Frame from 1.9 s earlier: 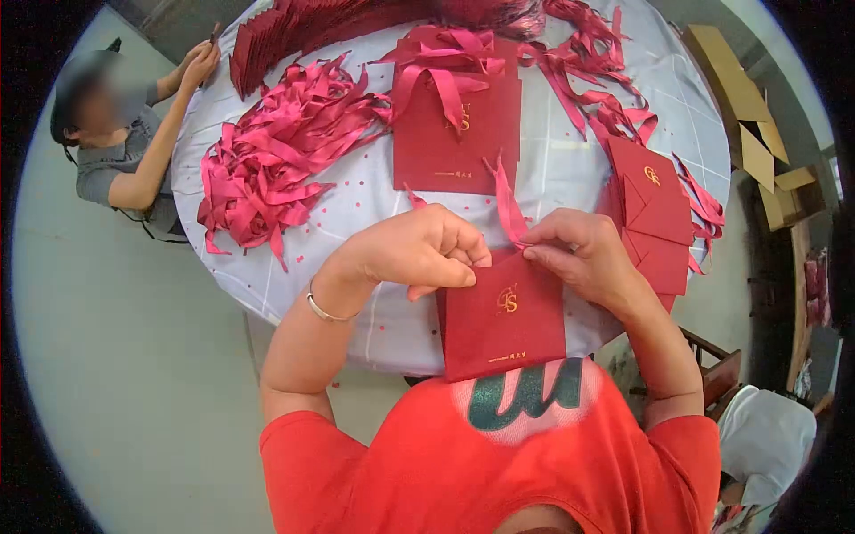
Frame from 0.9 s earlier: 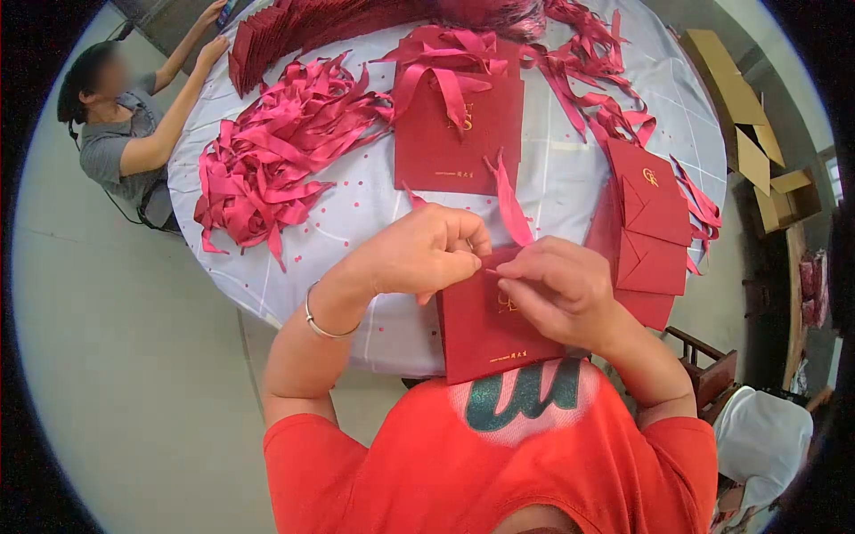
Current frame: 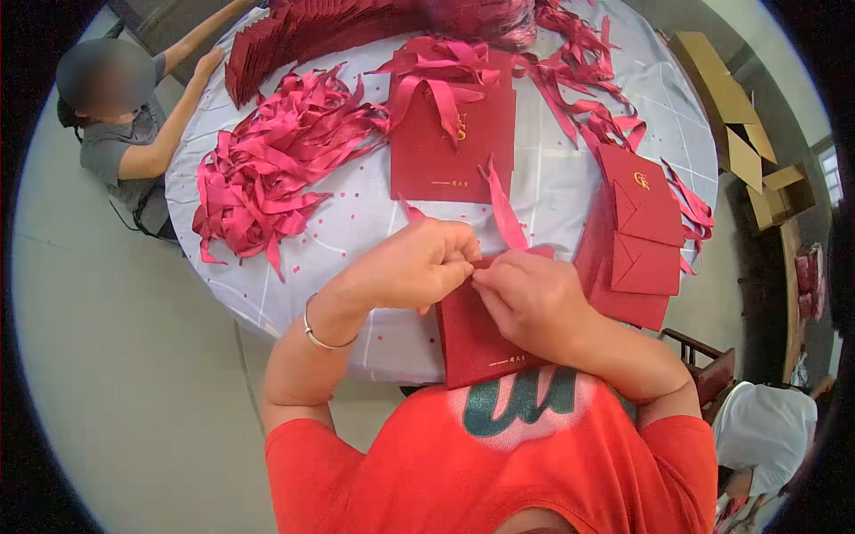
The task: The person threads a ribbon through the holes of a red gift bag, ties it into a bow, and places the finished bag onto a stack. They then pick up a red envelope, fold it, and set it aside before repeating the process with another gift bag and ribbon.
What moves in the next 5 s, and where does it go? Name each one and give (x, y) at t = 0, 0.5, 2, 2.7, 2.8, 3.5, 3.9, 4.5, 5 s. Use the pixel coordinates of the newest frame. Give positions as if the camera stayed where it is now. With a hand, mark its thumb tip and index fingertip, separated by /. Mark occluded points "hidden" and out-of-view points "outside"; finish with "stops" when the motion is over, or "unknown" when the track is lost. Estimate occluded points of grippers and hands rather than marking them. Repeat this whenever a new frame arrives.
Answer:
red gift bag with gold logo: (494, 323) (506, 324) (506, 307) (454, 144) (458, 153) stops
pink satin ribbon: (537, 252) (538, 296) (512, 258) (459, 99) (463, 106) stops
red gift bag with gold logo: (641, 196) (641, 196) (641, 196) (641, 196) (641, 196) (632, 208) (540, 229) (476, 286) (458, 299)
left hand: (466, 269)/(470, 272) (474, 285)/(474, 282) (443, 200)/(441, 204) (405, 174)/(385, 154) (407, 181)/(387, 161) (419, 175)/(403, 136) (459, 195)/(465, 166) (477, 228)/(475, 211) (468, 237)/(468, 231)
right hand: (486, 289)/(498, 289) (496, 263)/(493, 245) (550, 263)/(545, 233) (499, 107)/(504, 83) (514, 114)/(516, 86) (636, 256)/(646, 198) (559, 326)/(556, 257) (480, 373)/(448, 320) (473, 383)/(442, 326)

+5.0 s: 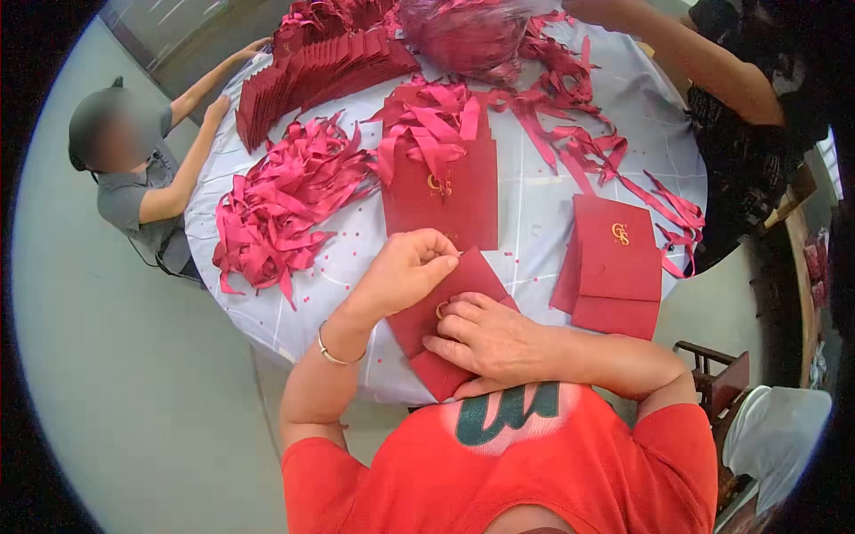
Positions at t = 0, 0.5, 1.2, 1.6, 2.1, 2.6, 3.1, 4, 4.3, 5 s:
red gift bag with gold logo: (452, 322) (476, 328) (454, 318) (460, 325) (457, 329) (461, 335) (459, 345) (463, 352) (457, 343) (453, 337)
pink satin ribbon: hidden hidden (604, 155) (690, 39) (580, 207) (579, 217) (568, 223) (552, 211) (549, 206) (543, 224)
left hand: (452, 264)/(453, 259) (458, 280)/(472, 271) (448, 265)/(457, 261) (455, 273)/(460, 268) (458, 282)/(466, 279) (463, 303)/(474, 293) (459, 317)/(473, 311) (468, 325)/(469, 323) (477, 299)/(468, 305) (458, 290)/(467, 287)
right hand: (463, 395)/(431, 343) (568, 225)/(566, 203) (591, 100)/(585, 101) (692, 17)/(683, 9) (501, 273)/(497, 261) (494, 280)/(488, 270) (489, 295)/(486, 284) (491, 297)/(488, 290) (503, 276)/(498, 263) (486, 298)/(487, 291)

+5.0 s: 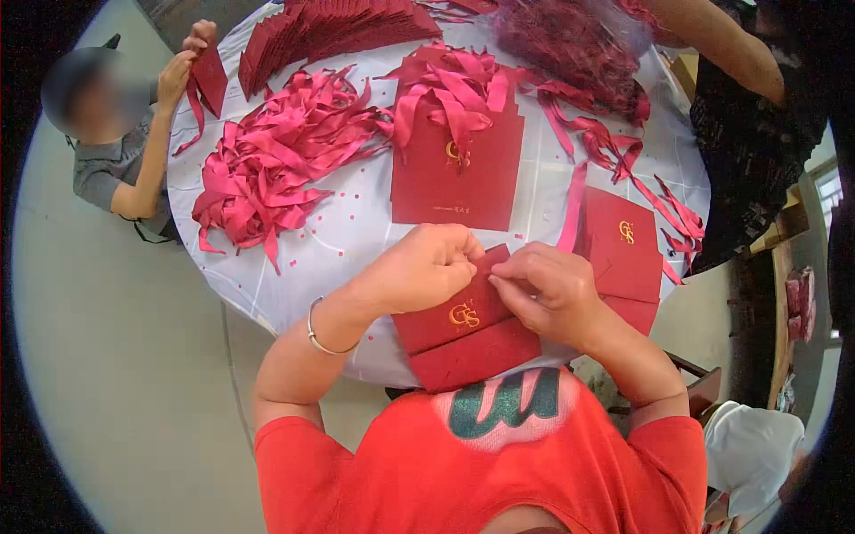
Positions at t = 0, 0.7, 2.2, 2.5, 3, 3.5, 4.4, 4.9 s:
red gift bag with gold logo: (465, 320) (464, 326) (483, 329) (481, 328) (474, 323) (481, 324) (501, 323) (498, 324)
pink satin ribbon: (573, 211) (569, 209) (518, 292) (510, 283) (561, 265) (575, 258) (491, 243) (485, 245)
left hand: (469, 269)/(479, 267) (464, 276)/(477, 271) (482, 289)/(478, 273) (480, 285)/(486, 270) (473, 267)/(471, 261) (474, 272)/(481, 254) (455, 278)/(467, 255) (456, 283)/(467, 284)
right hand: (502, 281)/(505, 274) (485, 281)/(492, 270) (517, 184)/(522, 171) (527, 300)/(521, 258) (622, 281)/(616, 260) (618, 224)/(615, 210) (526, 267)/(518, 252) (523, 266)/(516, 253)

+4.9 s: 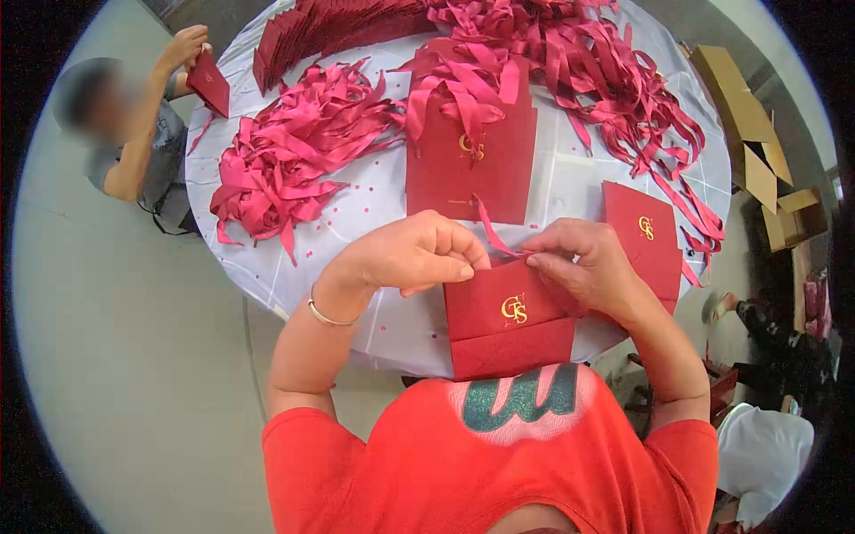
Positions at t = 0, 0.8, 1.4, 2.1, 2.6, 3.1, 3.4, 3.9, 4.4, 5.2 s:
red gift bag with gold logo: (509, 318) (512, 316) (511, 320) (510, 313) (509, 316) (503, 321) (512, 319) (531, 316) (535, 319) (528, 320)
pink satin ribbon: (497, 238) (495, 237) (511, 257) (501, 249) (499, 249) (491, 247) (486, 267) (540, 308) (509, 284) (522, 290)
left hand: (467, 276)/(478, 276) (494, 281)/(486, 281) (473, 292)/(489, 286) (491, 272)/(484, 270) (476, 274)/(482, 270) (475, 273)/(487, 267) (473, 274)/(485, 269) (485, 290)/(473, 267) (487, 306)/(480, 283) (477, 305)/(480, 282)
right hand: (535, 260)/(529, 247) (535, 257)/(530, 246) (525, 269)/(522, 254) (533, 273)/(528, 256) (508, 292)/(506, 280) (491, 284)/(501, 279) (491, 278)/(502, 258) (499, 278)/(479, 267) (510, 172)/(520, 156) (521, 227)/(517, 210)

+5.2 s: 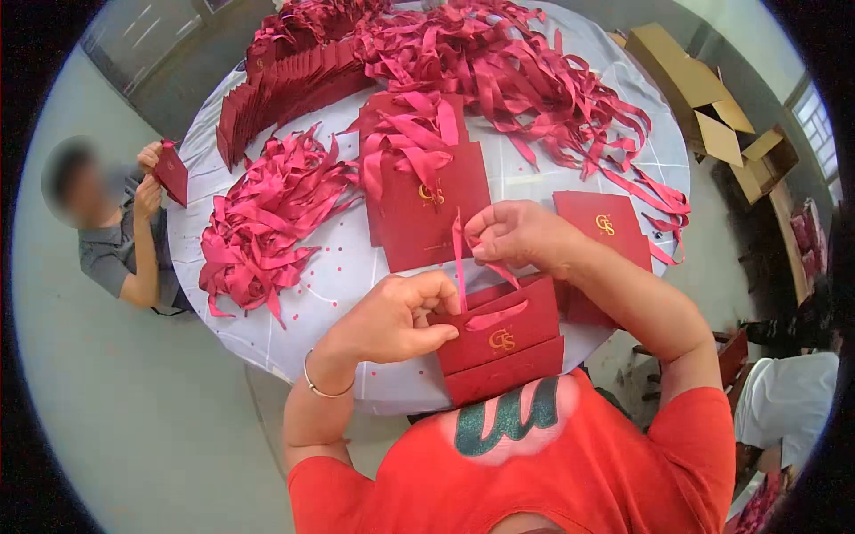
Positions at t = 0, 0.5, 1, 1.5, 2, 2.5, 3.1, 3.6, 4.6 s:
red gift bag with gold logo: (498, 339) (493, 339) (490, 342) (494, 343) (496, 345) (492, 342) (554, 233) (486, 315) (494, 344)
pink satin ribbon: (492, 312) (489, 304) (471, 308) (483, 311) (493, 303) (489, 297) (477, 266) (467, 242) (469, 255)
left hand: (449, 335)/(446, 313) (451, 325)/(450, 305) (454, 316)/(453, 302) (451, 316)/(456, 302) (455, 321)/(460, 307) (452, 311)/(454, 297) (437, 266)/(438, 257) (439, 273)/(430, 267) (459, 284)/(450, 282)
right hand: (477, 256)/(472, 241) (481, 229)/(473, 203) (479, 317)/(486, 303) (497, 284)/(501, 280) (488, 265)/(506, 271) (507, 252)/(512, 254) (577, 255)/(585, 219) (482, 369)/(464, 340) (493, 421)/(472, 386)

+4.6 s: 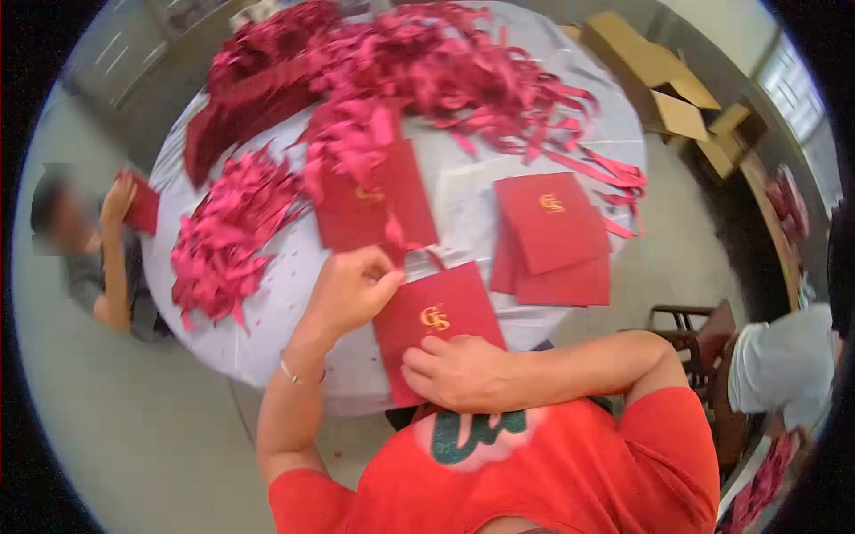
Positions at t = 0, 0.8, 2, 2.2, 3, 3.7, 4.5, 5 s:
red gift bag with gold logo: (438, 330) (434, 320) (418, 322) (417, 321) (416, 319) (417, 324) stops
pink satin ribbon: (405, 244) (394, 235) (372, 227) (372, 227) (372, 230) (371, 232) (373, 236) (374, 238)
pink satin ribbon: hidden (551, 140) (483, 228) (483, 230) (479, 226) (467, 207) (473, 201) (474, 202)
left hand: (398, 274)/(390, 273) (406, 282)/(399, 271) (411, 277)/(419, 278) (410, 277)/(419, 274) (417, 282)/(421, 273) (412, 281)/(418, 278) (409, 286)/(423, 283) (416, 296)/(426, 291)
right hand: (449, 409)/(421, 374) (543, 151)/(551, 149) (458, 322)/(441, 310) (456, 320)/(440, 308) (449, 313)/(438, 305) (444, 273)/(441, 262) (435, 272)/(434, 265) (433, 274)/(430, 268)

